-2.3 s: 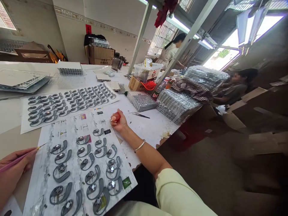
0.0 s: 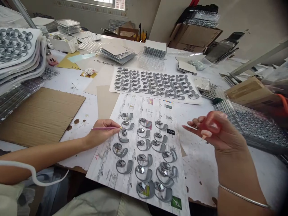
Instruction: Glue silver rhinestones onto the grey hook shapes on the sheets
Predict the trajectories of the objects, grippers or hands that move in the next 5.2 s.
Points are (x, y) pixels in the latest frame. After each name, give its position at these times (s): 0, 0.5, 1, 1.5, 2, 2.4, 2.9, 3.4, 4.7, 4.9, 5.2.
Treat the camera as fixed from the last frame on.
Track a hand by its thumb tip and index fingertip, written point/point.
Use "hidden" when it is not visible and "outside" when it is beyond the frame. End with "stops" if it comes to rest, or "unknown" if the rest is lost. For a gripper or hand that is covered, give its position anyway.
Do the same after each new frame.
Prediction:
red glue squeeze bottle: (211, 126) (175, 91) (155, 97) (144, 100) (140, 102) (140, 104) (141, 104) stops
pink rhinestone picker pen: (107, 128) (113, 117) (115, 121) (119, 129) stops
left hand: (122, 128)/(122, 127) (122, 115)/(122, 114) (124, 116)/(126, 115) (127, 122)/(128, 120) stops
right hand: (211, 114)/(212, 121) (184, 76)/(168, 88) (154, 89)/(154, 96) (138, 96)/(141, 103) (133, 100)/(137, 106) (133, 103)/(136, 107) (133, 103)/(136, 108) (133, 103)/(136, 107) (135, 102)/(137, 107) stops

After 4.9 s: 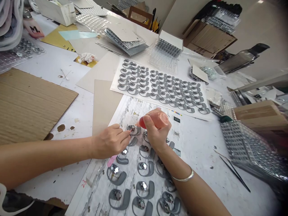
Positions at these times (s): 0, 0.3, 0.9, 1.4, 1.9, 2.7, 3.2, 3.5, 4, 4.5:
red glue squeeze bottle: (154, 120) (155, 120) (156, 126) (156, 127) (157, 128) (156, 128) (155, 128) (155, 128) (193, 112) (252, 112)
pink rhinestone picker pen: (117, 151) (117, 151) (117, 150) (117, 150) (116, 144) (114, 137) (114, 136) (114, 135) (111, 129) (111, 121)
left hand: (128, 136)/(127, 138) (129, 137)/(129, 138) (129, 137)/(129, 138) (129, 138)/(128, 139) (128, 135)/(129, 137) (127, 134)/(128, 134) (126, 133)/(128, 133) (127, 133)/(127, 133) (127, 128)/(126, 127) (128, 123)/(124, 120)
right hand: (145, 115)/(146, 121) (146, 116)/(145, 123) (144, 121)/(147, 127) (142, 123)/(145, 129) (143, 123)/(146, 128) (143, 123)/(146, 128) (143, 123)/(145, 128) (142, 123)/(145, 129) (212, 98)/(193, 108) outside/(239, 105)

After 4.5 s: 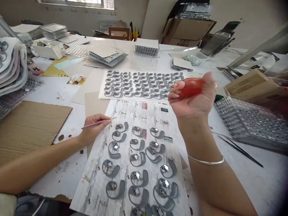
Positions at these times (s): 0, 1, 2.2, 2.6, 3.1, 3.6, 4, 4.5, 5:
red glue squeeze bottle: (192, 88) (200, 125) (182, 137) (177, 136) (177, 136) (179, 137) (180, 136) (185, 139) (181, 138)
pink rhinestone picker pen: (98, 122) (137, 133) (140, 159) (140, 164) stops
left hand: (111, 121)/(110, 120) (151, 135)/(151, 133) (151, 150)/(153, 153) (152, 152)/(151, 154) (153, 152)/(152, 155) (153, 153)/(151, 155) (152, 153)/(152, 155) stops
right hand: (208, 70)/(185, 85) (220, 109)/(196, 118) (177, 130)/(175, 136) (170, 129)/(170, 136) (170, 130)/(170, 137) (172, 130)/(173, 136) (172, 130)/(172, 137) (175, 133)/(174, 139) (173, 133)/(172, 139)

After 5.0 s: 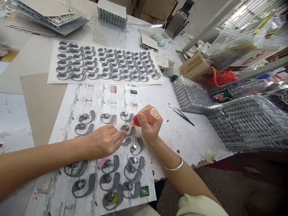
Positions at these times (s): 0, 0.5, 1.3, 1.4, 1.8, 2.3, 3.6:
red glue squeeze bottle: (146, 117) (146, 117) (148, 122) (148, 123) (147, 125) stops
pink rhinestone picker pen: (109, 151) (109, 151) (109, 152) (109, 152) (108, 151) (109, 146) (108, 136)
right hand: (138, 113)/(138, 119) (138, 113)/(138, 119) (138, 117)/(139, 126) (137, 119)/(139, 125) (136, 122)/(138, 126) stops

